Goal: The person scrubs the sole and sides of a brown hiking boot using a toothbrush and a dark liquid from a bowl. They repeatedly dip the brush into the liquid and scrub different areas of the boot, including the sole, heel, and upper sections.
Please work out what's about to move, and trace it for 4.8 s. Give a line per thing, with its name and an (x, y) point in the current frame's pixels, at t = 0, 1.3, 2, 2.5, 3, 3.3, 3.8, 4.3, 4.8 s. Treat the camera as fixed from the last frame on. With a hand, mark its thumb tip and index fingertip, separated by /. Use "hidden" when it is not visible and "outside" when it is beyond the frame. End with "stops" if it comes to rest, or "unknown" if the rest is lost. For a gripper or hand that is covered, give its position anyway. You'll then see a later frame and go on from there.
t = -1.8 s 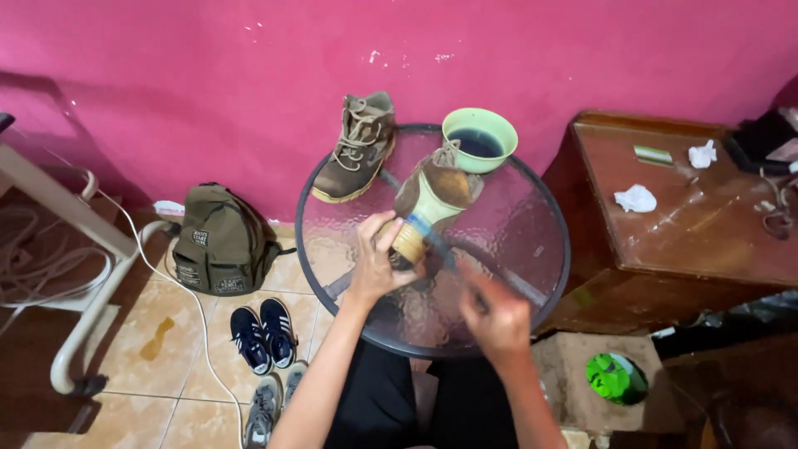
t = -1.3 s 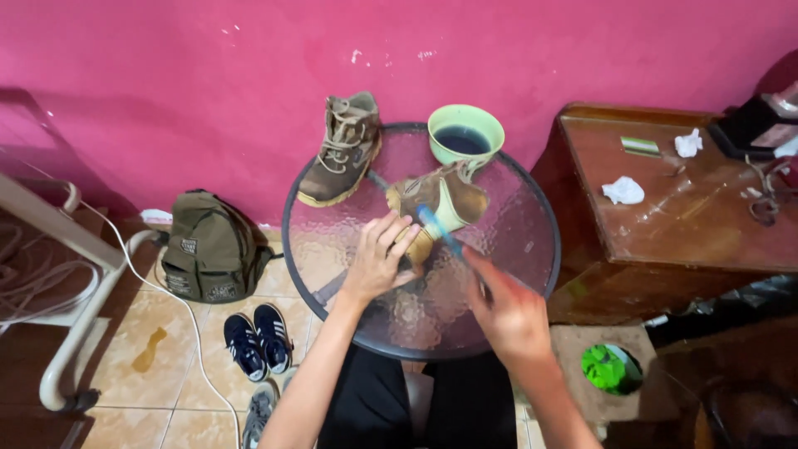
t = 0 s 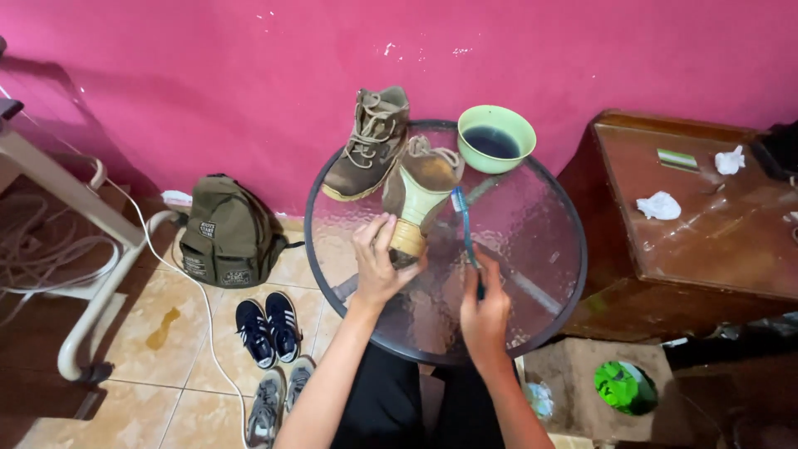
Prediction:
brown hiking boot: (418, 200) (437, 198) (454, 240) (464, 242) (461, 247) (455, 257) (441, 261) (454, 233) (436, 225)
blue toothbrush: (468, 237) (469, 257) (528, 249) (535, 254) (537, 252) (537, 252) (524, 249) (518, 263) (494, 258)
left hand: (425, 247)/(395, 217) (443, 261)/(414, 230) (489, 301)/(478, 275) (418, 266)/(432, 195) (445, 276)/(439, 218) (429, 260)/(432, 217) (418, 303)/(413, 240) (453, 265)/(414, 251) (434, 213)/(408, 229)
right hand: (471, 272)/(474, 251) (485, 290)/(484, 269) (525, 283)/(525, 274) (532, 289)/(531, 278) (532, 286)/(531, 276) (533, 289)/(533, 279) (524, 286)/(526, 278) (517, 289)/(528, 275) (494, 281)/(499, 267)

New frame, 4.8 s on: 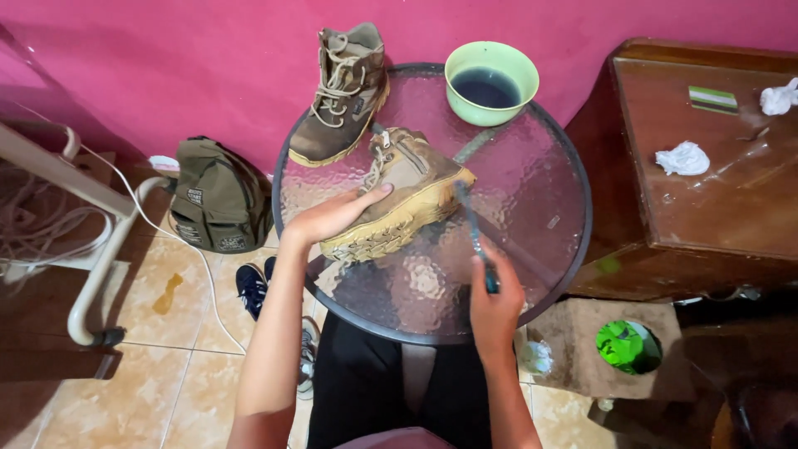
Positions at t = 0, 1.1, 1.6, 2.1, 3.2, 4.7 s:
brown hiking boot: (401, 197) (399, 194) (401, 196) (398, 195) (401, 193) (401, 168)
blue toothbrush: (475, 231) (439, 230) (473, 215) (461, 206) (528, 159) (521, 176)
left hand: (397, 184)/(378, 199) (352, 205)/(365, 197) (351, 196)/(362, 190) (353, 194)/(363, 188) (350, 211)/(363, 180) (354, 201)/(340, 177)
right hand: (474, 257)/(480, 241) (450, 259)/(452, 245) (476, 241)/(475, 224) (464, 230)/(466, 216) (539, 187)/(538, 175) (522, 199)/(528, 184)

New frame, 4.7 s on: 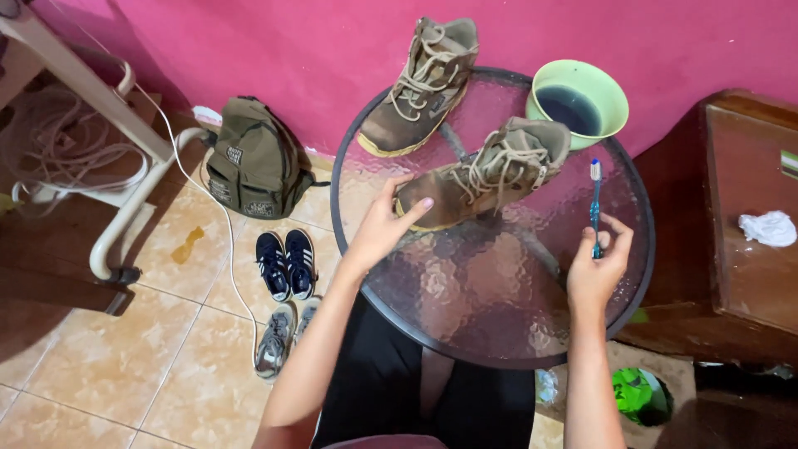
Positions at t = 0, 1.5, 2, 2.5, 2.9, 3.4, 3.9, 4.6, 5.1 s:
brown hiking boot: (486, 177) (502, 225) (504, 215) (502, 190) (498, 187) (478, 180) (472, 172) (497, 176) (498, 178)
blue toothbrush: (595, 207) (593, 202) (587, 196) (587, 218) (600, 194) (601, 123) (600, 111) (614, 153) (610, 154)
left hand: (428, 201)/(413, 172) (436, 226)/(429, 192) (423, 215)/(441, 177) (424, 204)/(430, 170) (442, 222)/(430, 172) (443, 223)/(415, 187) (428, 206)/(403, 186) (455, 232)/(442, 184) (419, 150)/(398, 81)
right hand: (590, 230)/(601, 217) (586, 231)/(598, 218) (586, 244)/(598, 223) (585, 233)/(594, 219) (597, 217)/(609, 206) (609, 129)/(607, 122) (607, 124)/(607, 114) (608, 175)/(617, 158) (608, 178)/(609, 158)

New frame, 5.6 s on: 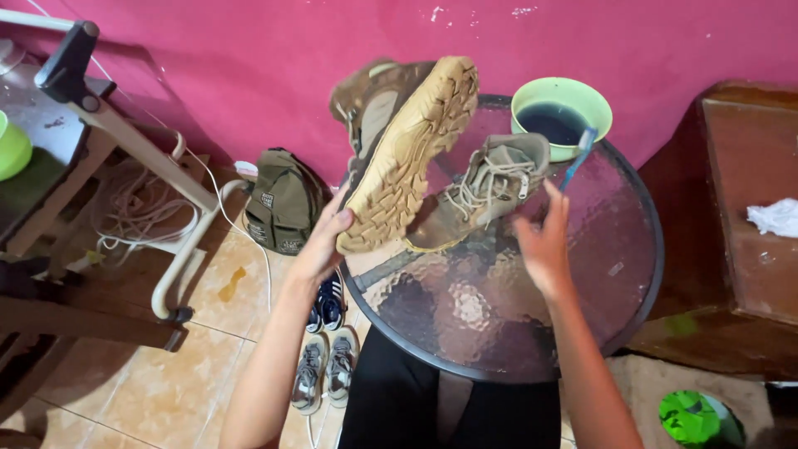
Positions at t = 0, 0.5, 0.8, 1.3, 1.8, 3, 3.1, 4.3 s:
brown hiking boot: (480, 193) (462, 152) (442, 126) (433, 134) stops
brown hiking boot: (401, 150) (389, 178) (369, 187) (440, 203) (489, 219) (482, 187) (484, 186) (487, 174)
blue toothbrush: (576, 163) (507, 135) (489, 109) (579, 122) (578, 135) (553, 222) (510, 233) (485, 232)
left hand: (359, 204)/(361, 165) (333, 233)/(363, 227) (308, 248)/(347, 234) (417, 289)/(402, 228) (461, 291)/(457, 211) (448, 197)/(456, 189) (445, 190)/(455, 187) (429, 201)/(439, 193)
right hand: (516, 219)/(543, 179) (422, 196)/(501, 152) (424, 175)/(493, 117) (599, 130)/(594, 126) (593, 129)/(583, 134) (555, 256)/(555, 241) (513, 267)/(519, 256) (500, 270)/(499, 257)

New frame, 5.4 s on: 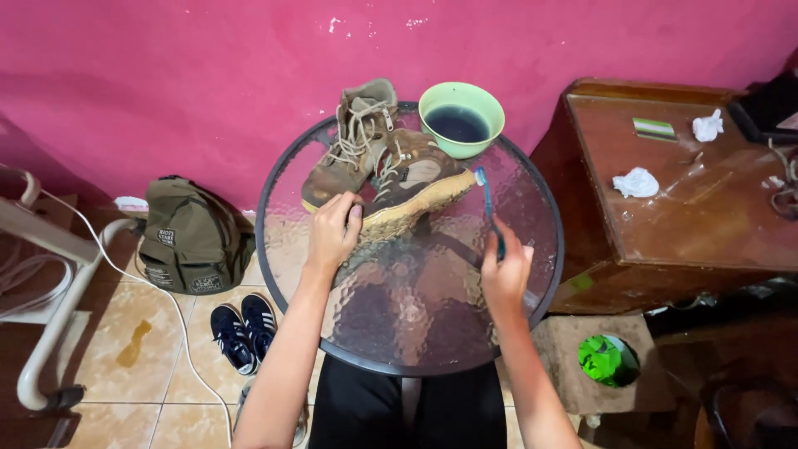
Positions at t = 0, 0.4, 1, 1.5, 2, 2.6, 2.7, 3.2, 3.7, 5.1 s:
brown hiking boot: (411, 185) (407, 183) (412, 185) (408, 184) (411, 184) (412, 186) (411, 184) (416, 189) (416, 188) (395, 193)
blue toothbrush: (490, 210) (444, 220) (445, 221) (441, 226) (489, 206) (482, 214) (476, 210) (475, 210) (467, 211) (375, 258)
left hand: (358, 207)/(361, 207) (347, 198)/(354, 200) (348, 198)/(355, 201) (349, 200)/(356, 202) (350, 199)/(357, 201) (351, 199)/(358, 202) (355, 200)/(359, 200) (352, 203)/(359, 200) (351, 200)/(359, 200) (323, 206)/(349, 207)
right hand: (488, 235)/(491, 219) (452, 267)/(446, 255) (454, 259)/(455, 240) (444, 257)/(442, 238) (491, 238)/(491, 213) (479, 235)/(483, 221) (477, 243)/(479, 227) (475, 243)/(478, 225) (473, 249)/(474, 228) (388, 306)/(385, 278)

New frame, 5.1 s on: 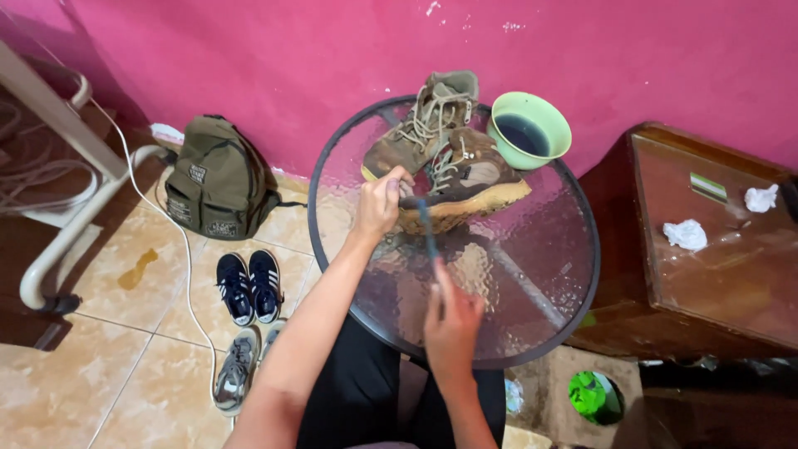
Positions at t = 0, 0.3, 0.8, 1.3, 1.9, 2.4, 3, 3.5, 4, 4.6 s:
blue toothbrush: (430, 241) (414, 239) (447, 243) (482, 247) (501, 230) (524, 224) (538, 214) (542, 217) (531, 223) (526, 226)
right hand: (432, 290)/(437, 263) (426, 293)/(423, 265) (445, 292)/(449, 267) (483, 284)/(487, 256) (499, 267)/(503, 244) (520, 254)/(524, 230) (537, 243)/(537, 222) (537, 245)/(543, 226) (529, 250)/(537, 236) (524, 260)/(529, 245)

